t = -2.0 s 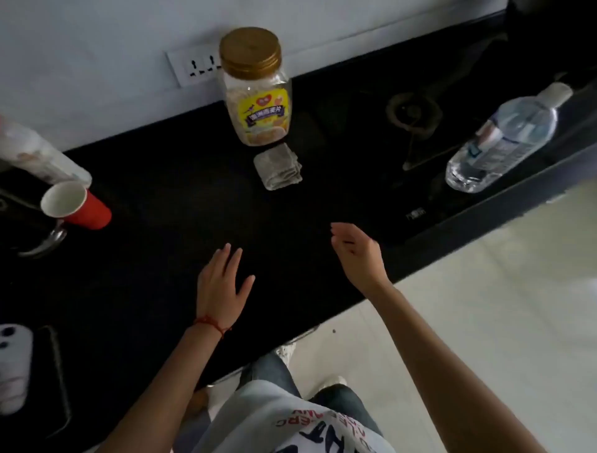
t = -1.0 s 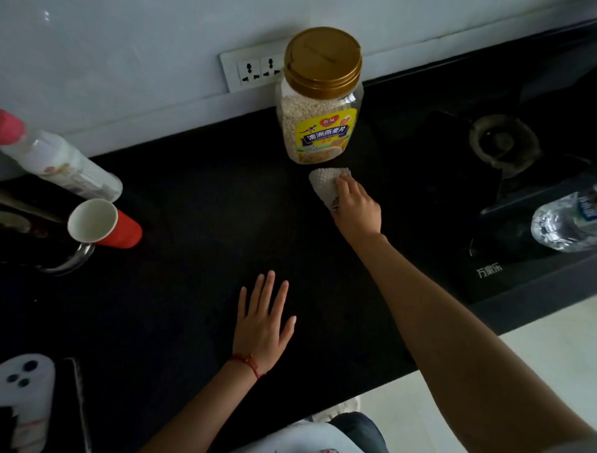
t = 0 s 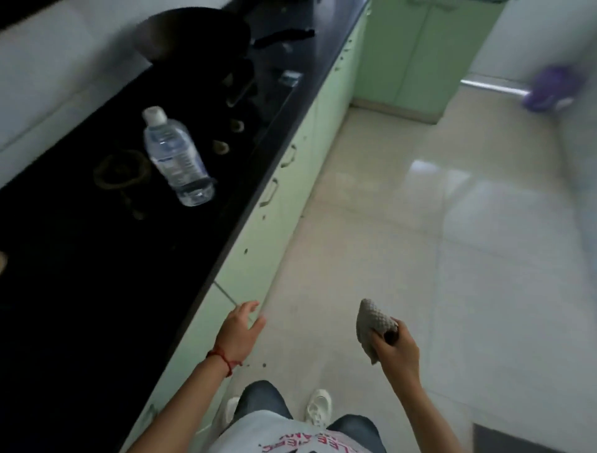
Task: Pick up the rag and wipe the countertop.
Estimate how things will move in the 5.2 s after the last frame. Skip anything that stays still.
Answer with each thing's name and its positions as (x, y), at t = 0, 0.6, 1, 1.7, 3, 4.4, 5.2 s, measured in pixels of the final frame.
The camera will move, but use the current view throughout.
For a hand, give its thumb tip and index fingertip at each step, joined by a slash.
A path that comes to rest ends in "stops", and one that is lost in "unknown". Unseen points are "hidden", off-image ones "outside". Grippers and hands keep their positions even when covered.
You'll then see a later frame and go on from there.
gray textured rag: (372, 328) (437, 263) (461, 195) (489, 99) outside outside outside
left hand: (269, 314)/(259, 310) (295, 264)/(297, 268) (350, 183)/(353, 185) (387, 115)/(391, 114) (390, 42)/(391, 47) (353, 10)/(341, 11) (350, 3)/(340, 12)
right hand: (372, 333)/(378, 321) (433, 269)/(438, 272) (458, 203)/(462, 205) (484, 108)/(487, 108) (443, 6)/(442, 10) outside outside

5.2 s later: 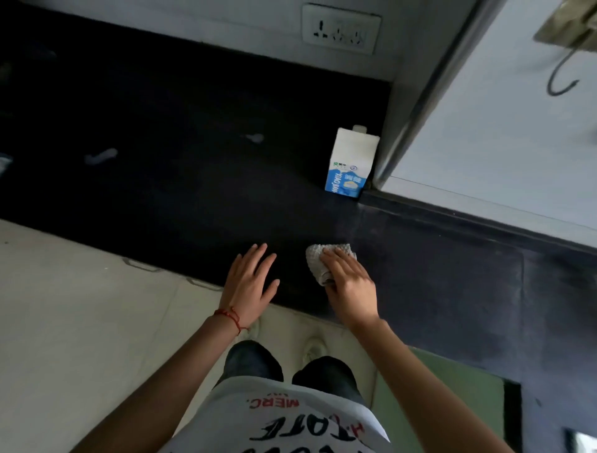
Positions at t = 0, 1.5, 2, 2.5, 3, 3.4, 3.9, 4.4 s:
gray textured rag: (325, 261) (234, 142) (215, 162) (114, 157) (80, 155) (89, 155) (106, 145) (64, 181)
left hand: (276, 278)/(271, 258) (188, 208)/(191, 189) (185, 206)/(188, 193) (77, 186)/(80, 177) (31, 184)/(48, 180) (16, 181)/(36, 179) (18, 189)/(34, 181) (16, 188)/(33, 180)
right hand: (331, 279)/(322, 257) (232, 159)/(232, 135) (217, 182)/(213, 158) (120, 173)/(115, 150) (82, 169)/(82, 153) (89, 168)/(90, 151) (101, 166)/(104, 144) (62, 199)/(61, 180)

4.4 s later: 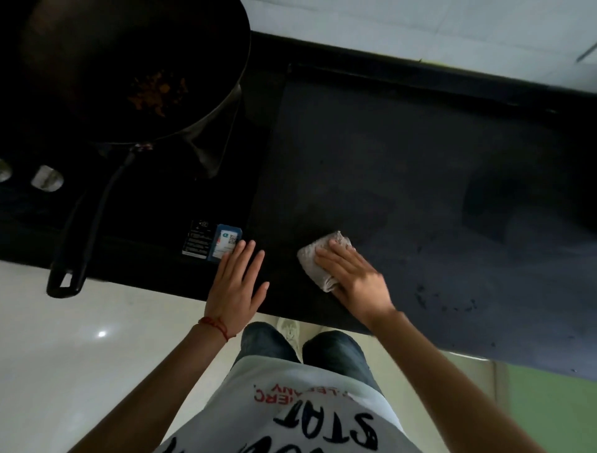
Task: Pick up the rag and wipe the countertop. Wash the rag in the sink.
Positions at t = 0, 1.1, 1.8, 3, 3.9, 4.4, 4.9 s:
gray textured rag: (321, 258) outside outside outside outside outside outside
left hand: (267, 273)/(256, 253) (499, 407)/(489, 382) outside outside outside outside outside
right hand: (326, 281)/(317, 257) outside outside outside outside outside outside

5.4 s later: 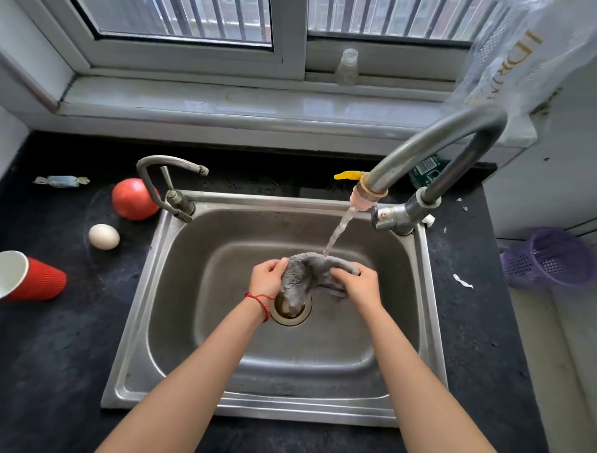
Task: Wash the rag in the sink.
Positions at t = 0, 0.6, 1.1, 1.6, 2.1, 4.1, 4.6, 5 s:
gray textured rag: (311, 275) (314, 278) (322, 282) (326, 274) (322, 277) (312, 282) (317, 273) (320, 288)
left hand: (287, 259)/(293, 265) (308, 262)/(323, 276) (314, 261)/(325, 270) (330, 256)/(332, 263) (320, 260)/(320, 266) (292, 274)/(297, 278) unknown
right hand: (333, 273)/(333, 270) (319, 246)/(308, 264) (346, 250)/(341, 266) (336, 269)/(324, 250) (308, 290)/(319, 284) (319, 262)/(312, 263) (326, 250)/(327, 266) (333, 253)/(333, 270)

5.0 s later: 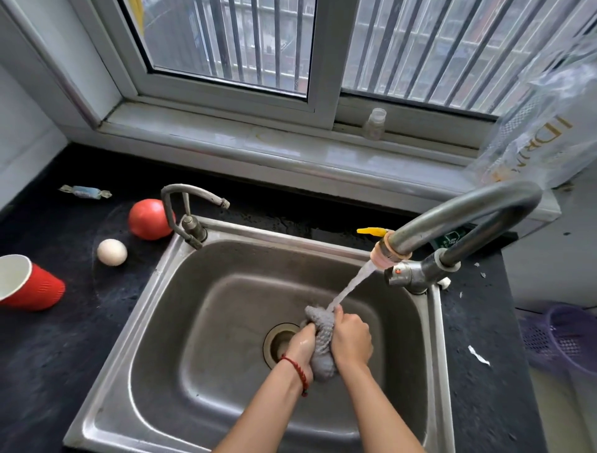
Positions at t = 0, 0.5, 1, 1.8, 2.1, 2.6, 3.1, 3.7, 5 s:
gray textured rag: (322, 338) (321, 324) (320, 318) (314, 321) (308, 326) (324, 326) (314, 329) (312, 338) (321, 325)
right hand: (340, 302)/(337, 320) (312, 305)/(305, 305) (323, 339)/(330, 345) (326, 289)/(330, 311) (317, 309)/(319, 329) (338, 293)/(332, 313) (318, 293)/(316, 307) (322, 314)/(325, 331) (321, 311)/(322, 312)

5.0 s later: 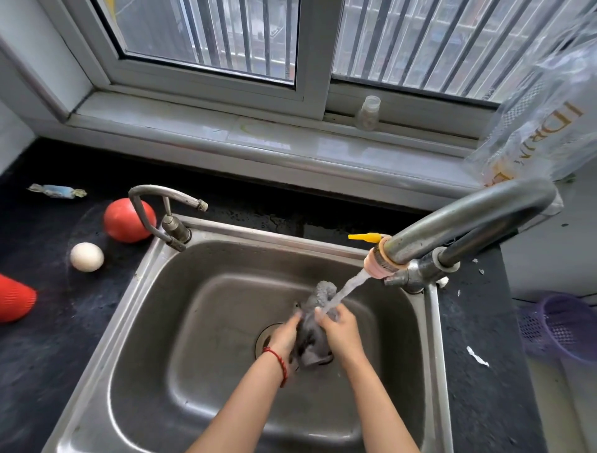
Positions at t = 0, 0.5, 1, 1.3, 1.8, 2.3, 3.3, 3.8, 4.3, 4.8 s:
gray textured rag: (314, 328) (307, 315) (313, 332) (311, 313) (312, 317) (321, 349) (314, 334) (308, 333) (305, 339) (332, 333)
left hand: (310, 304)/(317, 320) (303, 310)/(307, 317) (294, 316)/(301, 325) (311, 280)/(320, 296) (301, 291)/(306, 300) (326, 310)/(334, 326) (316, 298)/(326, 306) (318, 296)/(325, 307) (306, 301)/(306, 318) (322, 319)/(318, 320)
right hand: (314, 313)/(315, 314) (313, 306)/(312, 319) (325, 300)/(324, 320) (310, 324)/(306, 310) (323, 323)/(321, 320) (334, 286)/(332, 305) (386, 259)/(396, 266) (376, 288)/(385, 297) (320, 345)/(340, 360) (348, 301)/(334, 318)

